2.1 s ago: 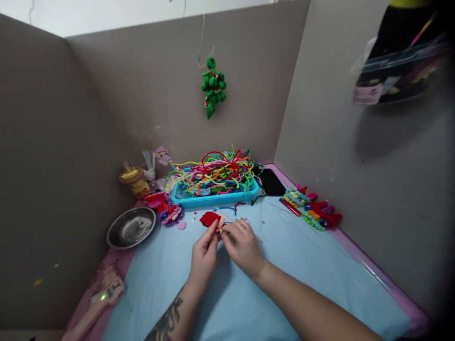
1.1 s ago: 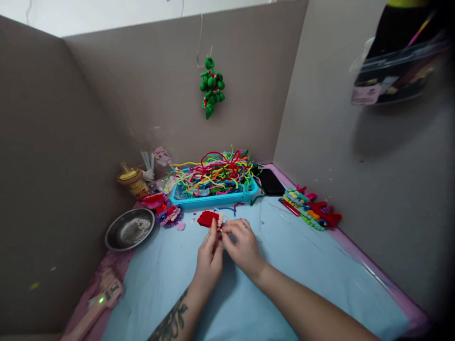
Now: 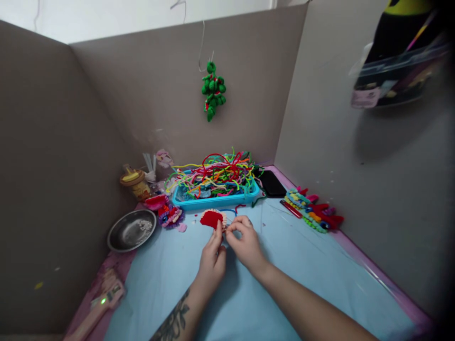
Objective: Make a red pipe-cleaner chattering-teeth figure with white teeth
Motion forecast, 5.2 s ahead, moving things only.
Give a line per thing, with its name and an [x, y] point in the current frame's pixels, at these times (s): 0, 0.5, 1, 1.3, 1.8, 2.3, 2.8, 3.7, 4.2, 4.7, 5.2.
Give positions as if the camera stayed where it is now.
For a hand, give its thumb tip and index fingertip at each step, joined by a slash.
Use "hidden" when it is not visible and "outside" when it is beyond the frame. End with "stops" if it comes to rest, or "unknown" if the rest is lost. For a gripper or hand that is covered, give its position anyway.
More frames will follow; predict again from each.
left hand: [224, 249]/[222, 222] [225, 242]/[217, 219] [215, 230]/[209, 221] [214, 230]/[209, 222] [218, 232]/[206, 217] [217, 232]/[203, 217] [215, 231]/[201, 219] [216, 231]/[200, 219] [216, 231]/[199, 218] [219, 232]/[203, 217] [218, 232]/[203, 219]

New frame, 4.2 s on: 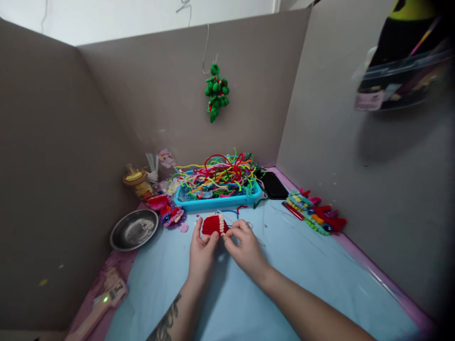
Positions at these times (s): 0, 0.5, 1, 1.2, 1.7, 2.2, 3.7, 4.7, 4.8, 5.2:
right hand: [228, 236]/[226, 242] [228, 236]/[227, 241] [227, 235]/[228, 238] [224, 238]/[222, 236] [229, 234]/[227, 236] [229, 235]/[228, 240] [228, 234]/[224, 235] [225, 236]/[219, 236] stops

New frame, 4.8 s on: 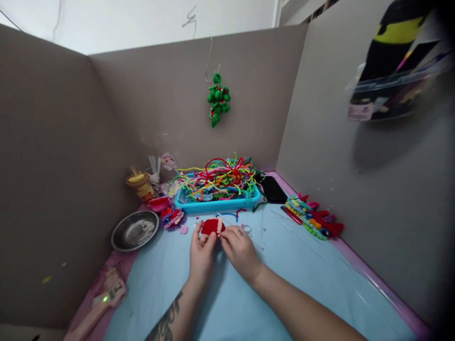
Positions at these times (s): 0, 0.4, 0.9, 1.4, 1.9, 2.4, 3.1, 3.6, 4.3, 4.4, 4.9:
red pipe-cleaner mouth with white teeth: [213, 227] [215, 227] [213, 227] [214, 227] [212, 227] [212, 225] [215, 227] [215, 228] [220, 228] stops
left hand: [215, 233]/[203, 221] [216, 233]/[202, 221] [216, 234]/[203, 221] [216, 234]/[202, 222] [216, 234]/[199, 221] [209, 230]/[200, 222] [216, 236]/[205, 223] [214, 235]/[206, 222] [214, 237]/[210, 221] [215, 235]/[211, 219] [223, 240]/[208, 218]
right hand: [224, 238]/[218, 237] [224, 238]/[219, 238] [224, 237]/[218, 239] [224, 238]/[218, 240] [223, 238]/[218, 241] [225, 238]/[221, 231] [227, 231]/[227, 231] [228, 229]/[227, 229] [228, 235]/[230, 219] [230, 234]/[231, 218] [231, 231]/[234, 218]

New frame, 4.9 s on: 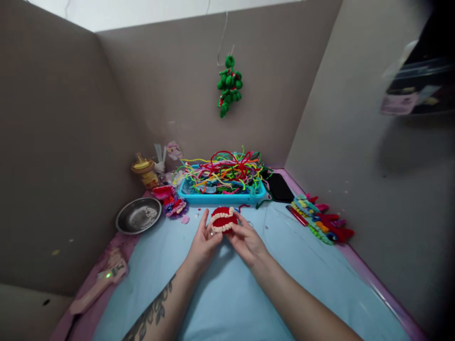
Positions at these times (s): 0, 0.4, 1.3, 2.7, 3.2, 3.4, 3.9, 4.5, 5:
red pipe-cleaner mouth with white teeth: [223, 220] [224, 220] [226, 219] [214, 218] [214, 220] stops
left hand: [222, 233]/[208, 210] [219, 231]/[211, 211] [226, 234]/[218, 217] [219, 228]/[203, 209] [221, 229]/[203, 210] [222, 229]/[203, 209] [220, 229]/[203, 210] [224, 232]/[202, 209] [222, 231]/[199, 209]
right hand: [231, 225]/[235, 212] [232, 223]/[237, 210] [235, 220]/[239, 209] [227, 232]/[221, 232] [227, 230]/[223, 231] stops

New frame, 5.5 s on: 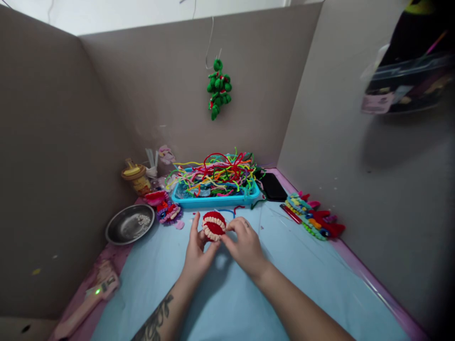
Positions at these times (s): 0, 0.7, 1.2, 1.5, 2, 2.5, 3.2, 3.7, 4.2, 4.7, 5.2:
left hand: [219, 239]/[197, 213] [214, 234]/[194, 212] [213, 234]/[194, 213] [209, 230]/[204, 215] [212, 230]/[209, 220] [213, 235]/[204, 217] [215, 237]/[207, 216] [216, 237]/[203, 216] stops
right hand: [226, 233]/[227, 232] [223, 234]/[227, 221] [219, 232]/[216, 228] [223, 230]/[222, 221] [220, 233]/[220, 222] [227, 224]/[225, 219] [218, 239]/[218, 231] [219, 236]/[221, 228] stops

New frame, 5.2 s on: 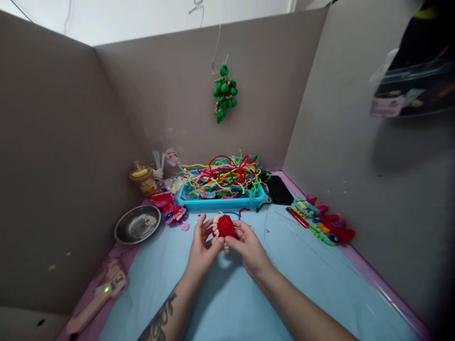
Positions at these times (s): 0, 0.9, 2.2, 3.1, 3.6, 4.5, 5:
red pipe-cleaner mouth with white teeth: [224, 229] [226, 231] [231, 223] [214, 226] [215, 228] [214, 227] [218, 234]
left hand: [222, 237]/[207, 215] [223, 242]/[209, 216] [217, 232]/[216, 218] [220, 236]/[205, 216] [225, 241]/[207, 217] [215, 234]/[198, 215] [207, 249]/[202, 217]
right hand: [225, 236]/[229, 227] [225, 236]/[230, 227] [236, 232]/[237, 218] [227, 238]/[225, 234] [231, 236]/[226, 236] [228, 236]/[231, 224] [228, 236]/[226, 224]

